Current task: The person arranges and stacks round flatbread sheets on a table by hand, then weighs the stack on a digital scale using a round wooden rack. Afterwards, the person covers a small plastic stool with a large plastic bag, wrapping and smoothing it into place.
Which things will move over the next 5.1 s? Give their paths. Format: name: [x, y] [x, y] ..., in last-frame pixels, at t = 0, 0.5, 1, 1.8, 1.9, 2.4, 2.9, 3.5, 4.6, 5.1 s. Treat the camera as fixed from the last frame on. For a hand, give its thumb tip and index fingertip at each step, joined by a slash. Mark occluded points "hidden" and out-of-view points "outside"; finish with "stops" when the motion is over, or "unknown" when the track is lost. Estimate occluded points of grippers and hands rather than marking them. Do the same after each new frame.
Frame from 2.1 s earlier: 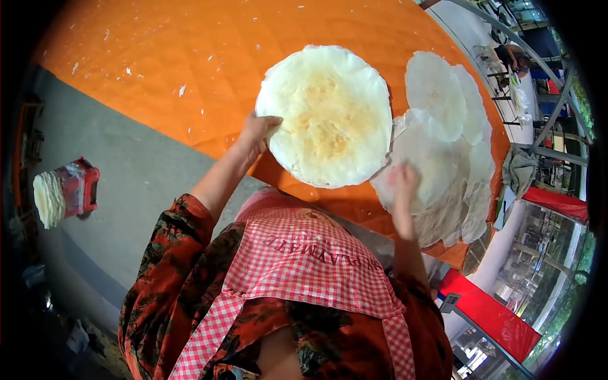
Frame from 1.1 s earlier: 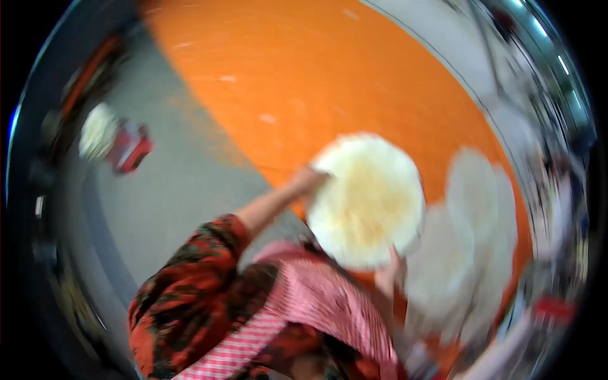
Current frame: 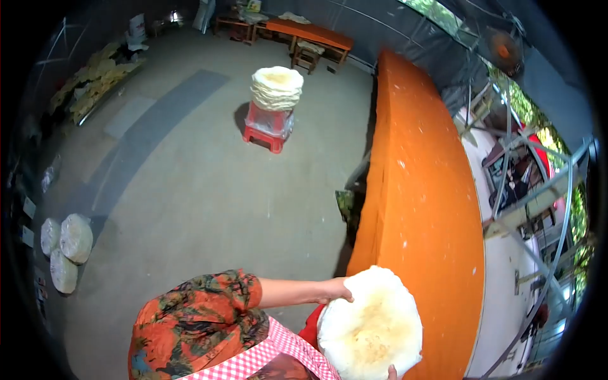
stack of browned round flatbreads: [372, 328] [331, 181] [303, 93] [266, 68] [266, 66] [255, 90] [266, 86] [280, 90] stops
left hand: [355, 301]/[370, 286] [297, 157]/[303, 150] [284, 94]/[285, 88] [274, 69]/[266, 75] [278, 67]/[271, 74] [283, 87]/[283, 89] [279, 94]/[279, 104] [310, 131]/[311, 138] [370, 200]/[396, 209] [334, 334]/[337, 335]
right hand: [380, 351]/[389, 342] [363, 194]/[370, 188] [329, 87]/[327, 84] [274, 53]/[266, 54] [271, 51]/[262, 53] [252, 68]/[248, 70] [260, 63]/[259, 70] [279, 88]/[264, 83] [211, 180]/[209, 178] [212, 327]/[211, 329]

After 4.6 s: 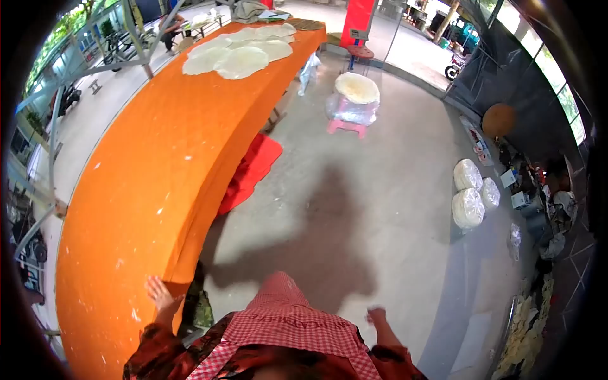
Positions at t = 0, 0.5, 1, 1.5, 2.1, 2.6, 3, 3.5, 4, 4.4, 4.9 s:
bunch of pale round flatbread sheets: [241, 62] [241, 62] [241, 62] [242, 61] [232, 55] [266, 48] [265, 48] [244, 32] [203, 61] [204, 57] [190, 28]
left hand: [183, 298]/[155, 277] [240, 160]/[237, 160] [264, 68]/[267, 70] [249, 61]/[251, 61] [248, 42]/[248, 45] [280, 53]/[278, 56] [276, 52]/[274, 54] [247, 50]/[246, 51] [214, 63]/[213, 66] [210, 57]/[208, 65] [208, 49]/[209, 51]
right hand: [366, 316]/[369, 317] [340, 171]/[340, 170] [317, 74]/[315, 75] [261, 57]/[255, 58] [246, 38]/[243, 40] [285, 49]/[278, 49] [281, 54]/[274, 54] [240, 18]/[239, 18] [218, 58]/[217, 59] [220, 57]/[212, 55] [199, 14]/[198, 15]

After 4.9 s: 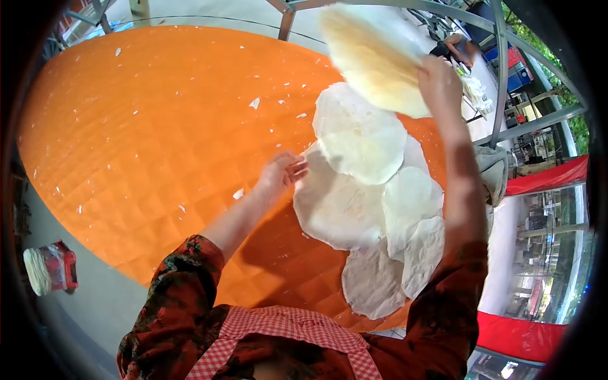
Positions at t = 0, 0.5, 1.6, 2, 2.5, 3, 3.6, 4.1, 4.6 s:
bunch of pale round flatbread sheets: [375, 62] [372, 126] [368, 203] [375, 206] [333, 332] [506, 299] [454, 276] [450, 273] [460, 257]
left hand: [293, 155]/[296, 155] [331, 154]/[335, 153] [308, 223]/[310, 220] [313, 219]/[321, 221] [275, 288]/[300, 283] [442, 261]/[441, 261] [412, 281]/[413, 281] [407, 278]/[409, 275] [411, 259]/[407, 250]
right hand: [418, 71]/[414, 67] [366, 160]/[363, 152] [355, 232]/[353, 231] [341, 232]/[343, 224] [317, 338]/[312, 337] [477, 305]/[481, 296] [422, 289]/[423, 286] [417, 285]/[420, 278] [462, 255]/[466, 251]

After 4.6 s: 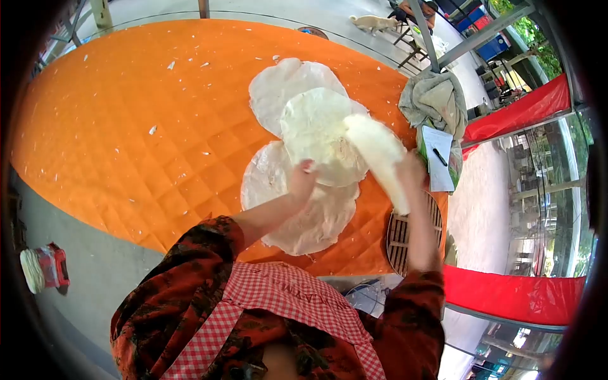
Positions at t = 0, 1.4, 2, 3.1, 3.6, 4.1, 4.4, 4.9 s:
bunch of pale round flatbread sheets: [378, 157] [327, 107] [297, 195] [298, 90] [299, 89] [298, 89] [299, 89] [303, 89]
left hand: [317, 171]/[313, 163] [265, 158]/[258, 149] [250, 218]/[257, 216] [257, 119]/[261, 120] [262, 118]/[266, 118] [259, 118]/[262, 120] [260, 114]/[264, 116] [274, 100]/[278, 106]
right hand: [395, 166]/[402, 162] [351, 137]/[351, 133] [276, 244]/[285, 230] [297, 125]/[295, 117] [289, 137]/[289, 117] [282, 133]/[285, 116] [284, 135]/[285, 116] [285, 126]/[286, 114]

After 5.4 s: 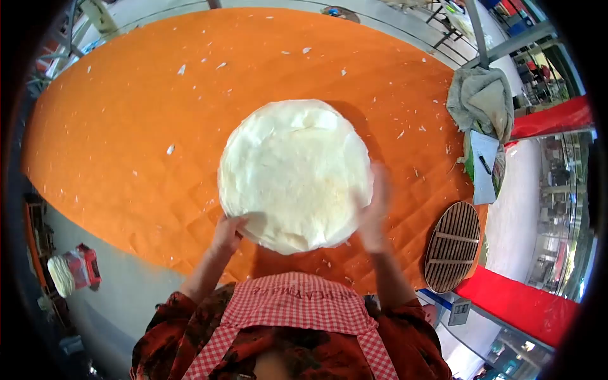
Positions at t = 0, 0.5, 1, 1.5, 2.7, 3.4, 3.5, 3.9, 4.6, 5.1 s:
bunch of pale round flatbread sheets: [295, 176] [286, 179] [282, 179] [281, 182] [285, 199] [285, 193] [284, 192] [277, 198] stops
left hand: [244, 218]/[245, 207] [249, 212]/[244, 201] [247, 212]/[242, 200] [244, 212]/[242, 202] [245, 212]/[244, 203] [244, 211]/[244, 201] [244, 211]/[244, 203] [241, 211]/[245, 204] [211, 203]/[241, 193] [208, 204]/[243, 197]
right hand: [351, 192]/[374, 168] [330, 143]/[330, 132] [295, 104]/[293, 105] [293, 104]/[297, 97] [338, 209]/[336, 198] [350, 216]/[367, 204] [314, 244]/[326, 225] [285, 256]/[276, 239] [273, 255]/[271, 240] [283, 241]/[276, 231]

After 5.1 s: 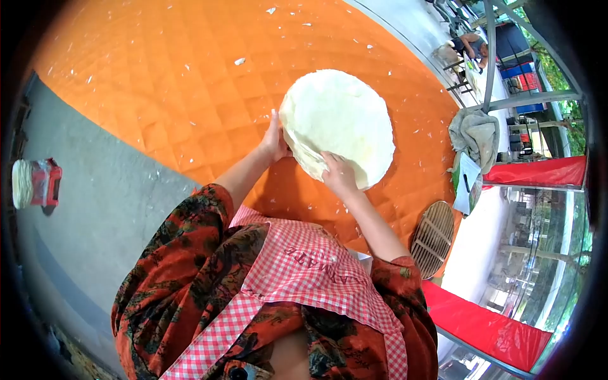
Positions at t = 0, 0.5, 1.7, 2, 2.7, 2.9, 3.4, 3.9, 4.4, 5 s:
bunch of pale round flatbread sheets: [337, 128] [344, 119] [349, 118] [354, 113] [318, 134] [316, 134] [325, 133] [319, 132] [173, 113] [36, 154]
left hand: [273, 111]/[300, 122] [273, 111]/[303, 122] [314, 119]/[311, 117] [316, 103]/[315, 103] [237, 133]/[227, 135] [255, 157]/[248, 160] [283, 139]/[277, 143] [284, 140]/[281, 136] [138, 137]/[143, 109] [27, 187]/[27, 177]
right hand: [329, 166]/[326, 156] [341, 148]/[337, 146] [387, 179]/[396, 154] [384, 162]/[388, 154] [370, 138]/[367, 132] [372, 138]/[368, 134] [376, 134]/[369, 135] [369, 136]/[360, 133] [177, 98]/[187, 86] [50, 122]/[52, 113]

